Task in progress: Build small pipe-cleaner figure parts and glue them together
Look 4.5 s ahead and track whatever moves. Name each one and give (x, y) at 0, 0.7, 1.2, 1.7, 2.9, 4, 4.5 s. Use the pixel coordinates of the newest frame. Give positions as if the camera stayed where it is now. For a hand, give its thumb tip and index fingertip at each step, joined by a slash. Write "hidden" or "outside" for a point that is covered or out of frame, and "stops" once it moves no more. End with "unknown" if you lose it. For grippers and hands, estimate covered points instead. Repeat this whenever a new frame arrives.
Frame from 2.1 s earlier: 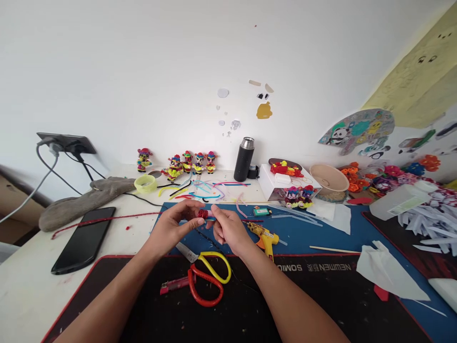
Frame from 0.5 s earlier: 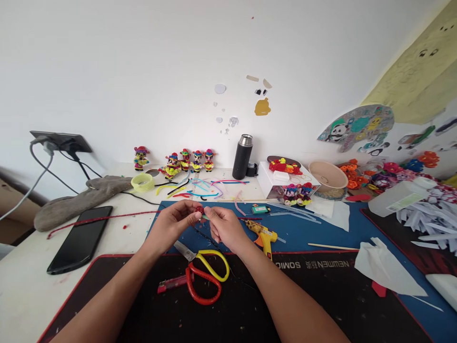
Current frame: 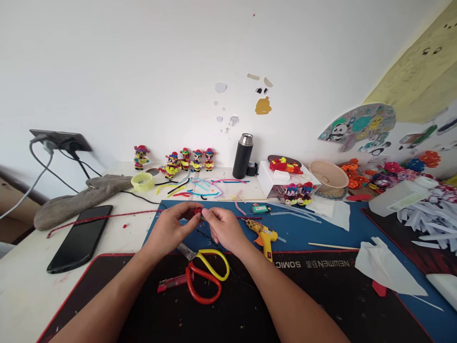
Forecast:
left hand: (202, 214)/(204, 210) (202, 215)/(206, 204) (200, 216)/(206, 205) (200, 216)/(205, 204) (199, 211)/(207, 203) (198, 207)/(204, 203) (202, 214)/(201, 200)

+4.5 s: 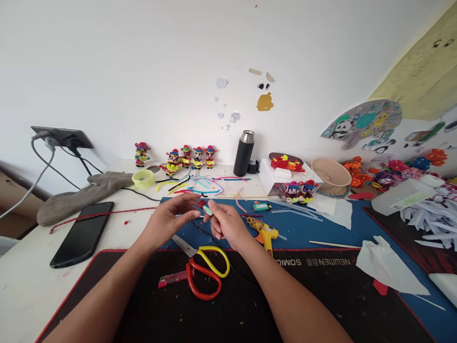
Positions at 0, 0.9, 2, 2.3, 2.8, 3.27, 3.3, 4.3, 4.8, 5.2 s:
left hand: (203, 211)/(201, 198) (201, 209)/(204, 203) (202, 209)/(204, 202) (202, 211)/(204, 204) (200, 211)/(203, 208) (199, 211)/(203, 209) (200, 211)/(203, 209) (199, 211)/(205, 206) (200, 212)/(203, 208) (200, 213)/(202, 212)
right hand: (209, 198)/(205, 220) (209, 197)/(208, 223) (209, 199)/(203, 220) (208, 200)/(204, 222) (204, 203)/(209, 226) (203, 204)/(206, 226) (204, 204)/(206, 226) (204, 205)/(202, 224) (203, 206)/(203, 225) (200, 210)/(208, 225)

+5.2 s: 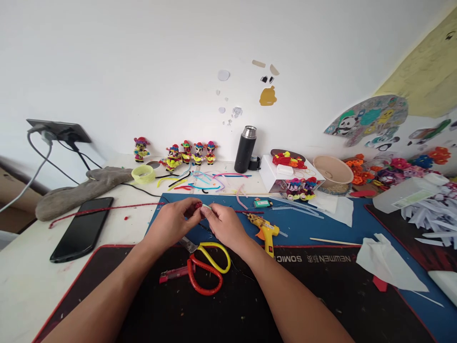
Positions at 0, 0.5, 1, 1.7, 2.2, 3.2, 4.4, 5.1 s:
left hand: (201, 210)/(202, 208) (201, 210)/(202, 209) (204, 207)/(204, 205) (205, 206)/(203, 204) (201, 199)/(202, 202) (203, 201)/(204, 205) (208, 214)/(205, 197) (208, 213)/(206, 198)
right hand: (201, 207)/(209, 222) (201, 207)/(210, 223) (203, 203)/(206, 219) (208, 198)/(206, 218) (208, 199)/(209, 217) (209, 196)/(207, 221) (207, 198)/(194, 219) (206, 198)/(200, 216)

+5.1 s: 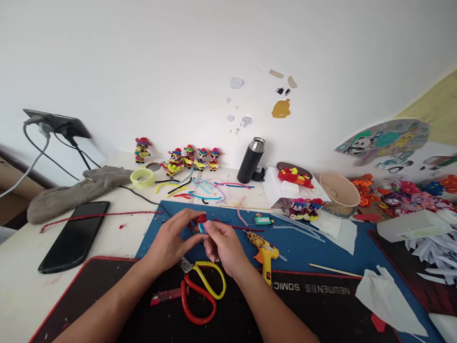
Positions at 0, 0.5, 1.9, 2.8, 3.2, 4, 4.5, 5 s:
left hand: (207, 234)/(207, 216) (206, 227)/(208, 226) (201, 223)/(199, 220) (199, 218)/(191, 219) (203, 223)/(195, 221) (205, 225)/(198, 222) (205, 230)/(198, 227) (207, 225)/(203, 223)
right hand: (207, 220)/(198, 236) (207, 219)/(205, 238) (209, 218)/(205, 218) (213, 215)/(207, 216) (208, 219)/(206, 220) (209, 218)/(205, 220) (208, 218)/(205, 224) (210, 216)/(209, 224)

